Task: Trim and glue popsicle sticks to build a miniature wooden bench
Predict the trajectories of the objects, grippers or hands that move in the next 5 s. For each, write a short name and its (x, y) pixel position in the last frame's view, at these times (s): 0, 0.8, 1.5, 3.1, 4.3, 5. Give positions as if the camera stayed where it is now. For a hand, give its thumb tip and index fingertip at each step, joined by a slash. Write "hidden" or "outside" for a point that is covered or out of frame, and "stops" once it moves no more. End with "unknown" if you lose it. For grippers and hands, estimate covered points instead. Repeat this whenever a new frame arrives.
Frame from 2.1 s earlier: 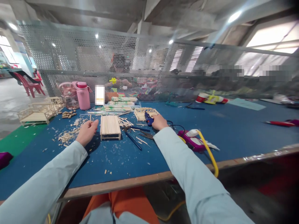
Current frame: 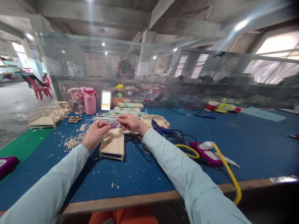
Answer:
wooden stick bench platform: (113, 143) (113, 143) (114, 137) hidden (113, 129) (113, 130)
blue hot glue gun: (159, 128) (156, 127) (159, 122) (140, 136) (142, 150) (137, 148)
short wooden stick: (98, 116) (80, 118) (97, 129) hidden (96, 130) (96, 129)
small purple plastic packet: (115, 124) (95, 128) (76, 131) stops
left hand: (112, 126)/(101, 126) (91, 122)/(84, 127) (111, 135)/(102, 138) unknown
right hand: (117, 119)/(116, 120) (159, 128)/(157, 121) (159, 127)/(159, 122) (143, 141)/(139, 139) (142, 158)/(138, 146) (137, 155)/(134, 144)

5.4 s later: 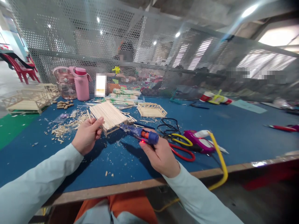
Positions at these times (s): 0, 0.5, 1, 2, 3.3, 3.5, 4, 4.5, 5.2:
wooden stick bench platform: (108, 116) (109, 116) (109, 116) (110, 118) (111, 119) (112, 123) (110, 123) stops
blue hot glue gun: (141, 134) (141, 135) (145, 136) (149, 132) (165, 119) (161, 112) (152, 114) (156, 117) (156, 117)
short wooden stick: (88, 114) (89, 114) (89, 114) (89, 113) (93, 114) (96, 115) (97, 110) (117, 127) (109, 131)
left hand: (109, 118)/(96, 123) (109, 118)/(95, 123) (108, 118)/(95, 123) (109, 118)/(95, 124) (109, 120)/(98, 124) (108, 121)/(99, 125) (96, 115)/(99, 116) (107, 129)/(115, 126) (96, 118)/(94, 122)
right hand: (140, 142)/(137, 131) (141, 142)/(137, 131) (143, 142)/(141, 131) (149, 140)/(146, 128) (162, 125)/(165, 114) (161, 115)/(164, 110) (157, 115)/(155, 110) (124, 130)/(123, 127) (122, 130)/(122, 132)

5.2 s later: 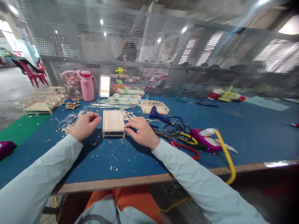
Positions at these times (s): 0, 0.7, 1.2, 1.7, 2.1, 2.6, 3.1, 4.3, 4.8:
wooden stick bench platform: (114, 123) (114, 123) (114, 122) (114, 123) (114, 122) (114, 123) (114, 120) (125, 138) (126, 139)
short wooden stick: (114, 129) (114, 130) (114, 131) (114, 130) (115, 130) (114, 131) (108, 125) (113, 124) (114, 123)
left hand: (101, 117)/(99, 121) (104, 126)/(100, 129) (105, 130)/(99, 130) (104, 121)/(101, 122) (107, 128)/(106, 129) (101, 121)/(103, 121) (103, 124)/(100, 129) (113, 121)/(112, 117) (111, 126)/(107, 119)
right hand: (125, 128)/(125, 130) (125, 128)/(124, 128) (125, 130)/(122, 131) (129, 126)/(125, 127) (125, 130)/(124, 131) (130, 128)/(126, 127) (133, 131)/(126, 131) (139, 114)/(135, 121) (133, 126)/(133, 128)

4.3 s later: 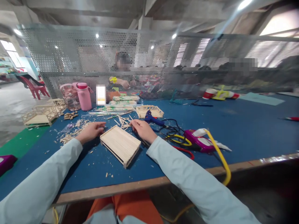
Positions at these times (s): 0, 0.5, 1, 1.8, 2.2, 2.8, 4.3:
wooden stick bench platform: (121, 144) (121, 145) (123, 145) (124, 146) (123, 144) (118, 140) (109, 135)
short wooden stick: (108, 131) (109, 130) (109, 131) (112, 129) (109, 131) (104, 132) (94, 135)
left hand: (108, 128)/(108, 125) (106, 134)/(102, 126) (109, 126)/(110, 128) (113, 128)/(113, 132) (102, 122)/(100, 127) (98, 143)/(100, 144) (90, 123)/(90, 121)
right hand: (132, 120)/(130, 126) (126, 132)/(127, 134) (127, 126)/(126, 127) (127, 133)/(120, 129) (133, 130)/(130, 124) (135, 139)/(130, 134) (132, 133)/(132, 130)

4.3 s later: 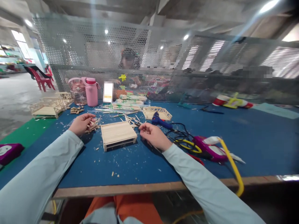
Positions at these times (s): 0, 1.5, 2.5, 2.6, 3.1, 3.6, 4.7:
wooden stick bench platform: (118, 134) (118, 134) (118, 134) (118, 134) (118, 134) (114, 136) (112, 135)
left hand: (96, 120)/(96, 118) (92, 112)/(93, 113) (97, 121)/(98, 119) (92, 120)/(95, 116) (102, 125)/(101, 119) (103, 133)/(102, 131) (102, 129)/(102, 126)
right hand: (140, 134)/(139, 130) (142, 115)/(139, 116) (140, 131)/(139, 131) (146, 120)/(145, 121) (155, 136)/(156, 133) (155, 134)/(156, 134) (132, 115)/(129, 114)

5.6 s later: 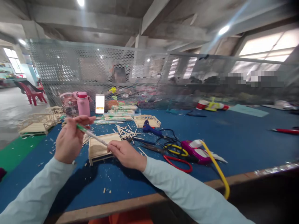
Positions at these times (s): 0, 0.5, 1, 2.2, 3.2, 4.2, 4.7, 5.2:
pair of bamboo chopsticks: (92, 135) (127, 135) (140, 101) hidden hidden hidden hidden hidden
pair of bamboo chopsticks: hidden hidden hidden (80, 118) (143, 112) hidden hidden hidden
clear and green chopstick wrappers: (82, 128) (124, 144) (69, 116) (46, 123) (111, 137) (71, 124) (77, 121) (74, 111)
left hand: (77, 117)/(90, 120) (125, 148)/(124, 163) (82, 115)/(79, 115) (59, 104)/(76, 103) (124, 133)/(120, 146) (80, 121)/(83, 122) (89, 116)/(95, 118) (90, 103)/(93, 106)
right hand: (107, 147)/(107, 155) (123, 127)/(121, 139) (141, 100)/(134, 106) (109, 140)/(101, 136) (155, 84)/(143, 103) (113, 120)/(114, 118) (101, 121)/(99, 123) (103, 127)/(104, 134)

